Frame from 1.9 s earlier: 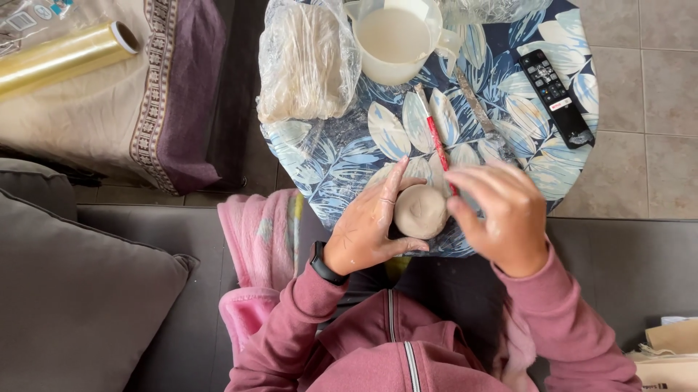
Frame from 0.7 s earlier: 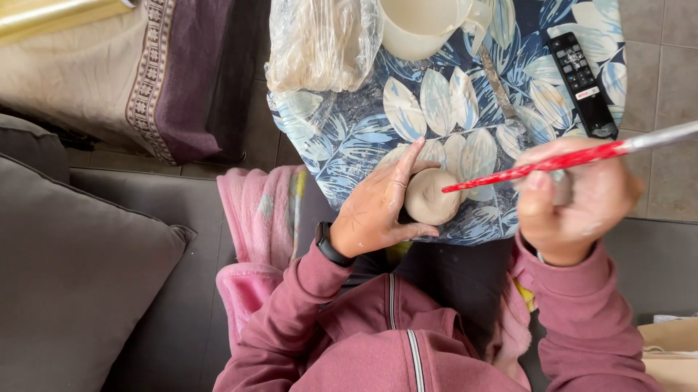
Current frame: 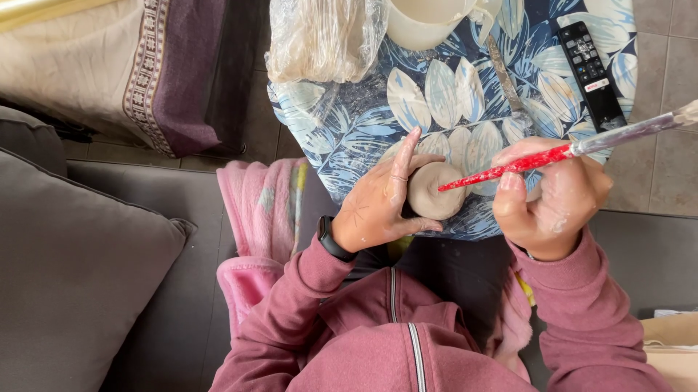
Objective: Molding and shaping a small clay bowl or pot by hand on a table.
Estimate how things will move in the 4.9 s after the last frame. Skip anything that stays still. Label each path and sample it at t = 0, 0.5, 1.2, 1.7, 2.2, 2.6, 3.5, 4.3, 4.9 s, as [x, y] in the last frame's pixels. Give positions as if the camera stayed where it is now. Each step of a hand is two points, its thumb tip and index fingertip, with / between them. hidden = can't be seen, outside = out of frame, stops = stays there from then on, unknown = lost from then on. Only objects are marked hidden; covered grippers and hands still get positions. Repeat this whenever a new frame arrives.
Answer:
red-handled paintbrush: [567, 151] [569, 143] [566, 135] [581, 136] [557, 137] [581, 130] [537, 127] [499, 132] [489, 131]
left hand: [439, 235]/[417, 130] [440, 234]/[419, 131] [438, 234]/[422, 132] [436, 232]/[422, 134] [438, 235]/[423, 134] [437, 234]/[423, 134] [439, 234]/[425, 133] [441, 230]/[427, 188] [442, 229]/[420, 145]
right hand: [506, 169]/[508, 156] [505, 165]/[509, 147] [506, 160]/[506, 143] [518, 163]/[517, 151] [489, 163]/[491, 147] [517, 164]/[518, 153] [479, 159]/[482, 149] [511, 135]/[497, 116] [515, 160]/[489, 114]

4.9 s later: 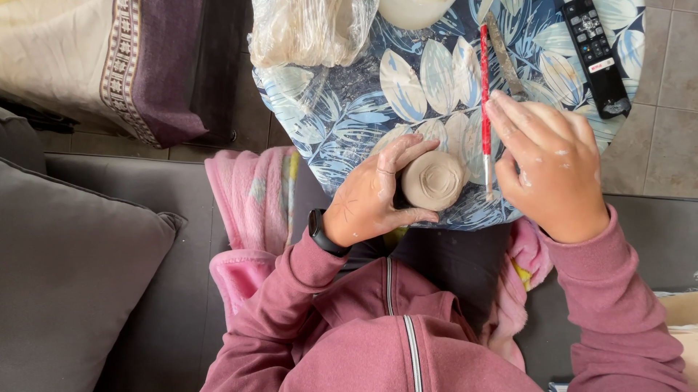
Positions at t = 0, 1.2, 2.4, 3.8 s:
left hand: [437, 221]/[413, 135] [433, 217]/[420, 135] [428, 220]/[430, 147] [430, 216]/[423, 149]
right hand: [513, 148]/[486, 100] [431, 217]/[422, 186] [454, 214]/[433, 175] [464, 210]/[428, 185]

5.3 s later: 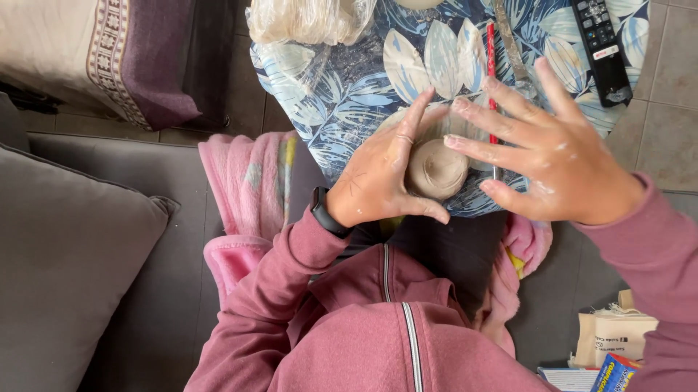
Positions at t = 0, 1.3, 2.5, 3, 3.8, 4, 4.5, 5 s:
left hand: [447, 230]/[428, 90] [448, 210]/[388, 102] [437, 219]/[402, 108] [437, 217]/[406, 109] [428, 224]/[446, 147] [428, 188]/[424, 170] [424, 189]/[426, 172] [420, 211]/[435, 172]
right hand: [486, 180]/[455, 141] [450, 174]/[422, 139] [462, 215]/[426, 189] [490, 184]/[458, 160] [510, 206]/[477, 167] [452, 214]/[444, 163] [449, 197]/[438, 172] [459, 207]/[450, 185]

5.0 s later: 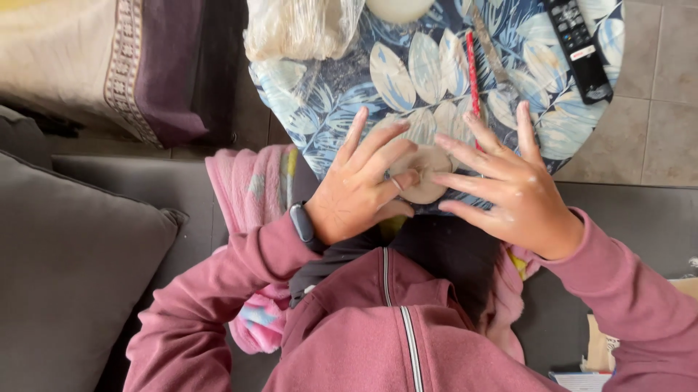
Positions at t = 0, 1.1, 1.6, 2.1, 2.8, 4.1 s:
left hand: [409, 207]/[419, 169] [352, 156]/[368, 148] [429, 170]/[400, 150] [441, 165]/[395, 153] [416, 144]/[383, 147] [452, 215]/[408, 112]
right hand: [445, 203]/[435, 181] [423, 167]/[414, 147] [435, 164]/[451, 148] [429, 178]/[476, 188] [445, 148]/[467, 158] [459, 158]/[432, 117]

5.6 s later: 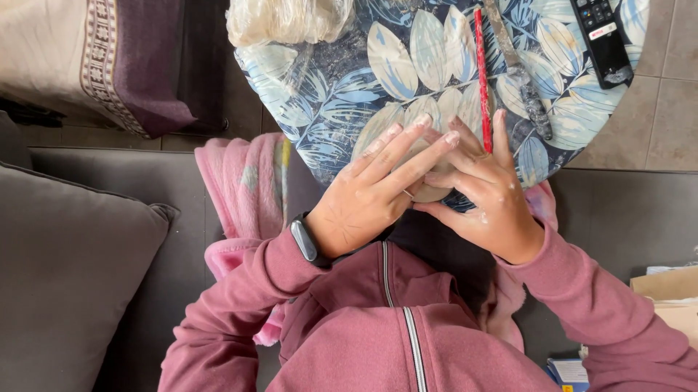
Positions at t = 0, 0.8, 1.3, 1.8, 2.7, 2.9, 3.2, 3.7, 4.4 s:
small clay pot: [430, 174] [426, 173] [426, 174] [427, 174] [428, 171] [429, 176] [433, 188] [434, 201] [465, 225]
left hand: [414, 178]/[443, 138] [408, 175]/[446, 150] [384, 211]/[422, 174] [410, 225]/[405, 148] [394, 189]/[391, 141] [379, 183]/[381, 140] [377, 182]/[385, 148] [432, 235]/[416, 152] [426, 261]/[435, 186]
right hand: [419, 200]/[427, 183] [450, 191]/[431, 165] [464, 220]/[443, 166] [439, 177]/[410, 140] [447, 175]/[390, 133] [450, 170]/[404, 140] [449, 180]/[410, 153] [441, 202]/[424, 182] [477, 235]/[453, 190]

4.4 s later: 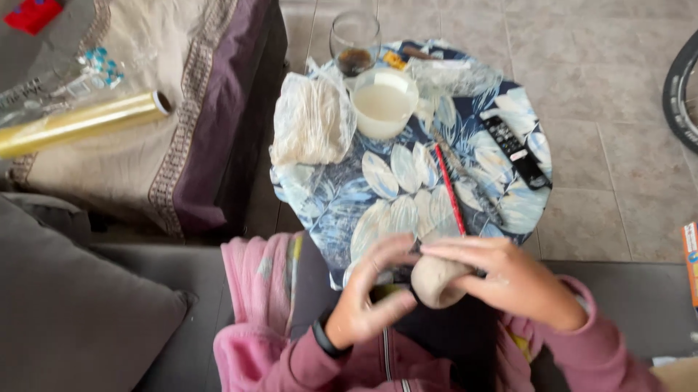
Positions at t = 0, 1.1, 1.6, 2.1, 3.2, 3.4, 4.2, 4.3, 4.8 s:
small clay pot: [440, 279] [391, 268] [362, 244] [374, 265] [368, 259] [370, 255] [382, 255] [382, 254] [367, 257]
left hand: [411, 302]/[410, 244] [365, 252]/[379, 208] [322, 240]/[336, 194] [337, 275]/[360, 235] [346, 260]/[358, 214] [344, 246]/[362, 209] [355, 240]/[384, 204] [358, 238]/[391, 203] [335, 230]/[354, 228]
right hand: [450, 288]/[426, 251] [404, 257]/[380, 234] [391, 257]/[385, 190] [388, 246]/[376, 224] [389, 255]/[372, 223] [392, 251]/[374, 222] [394, 251]/[379, 223] [396, 247]/[383, 224] [395, 269]/[388, 215]

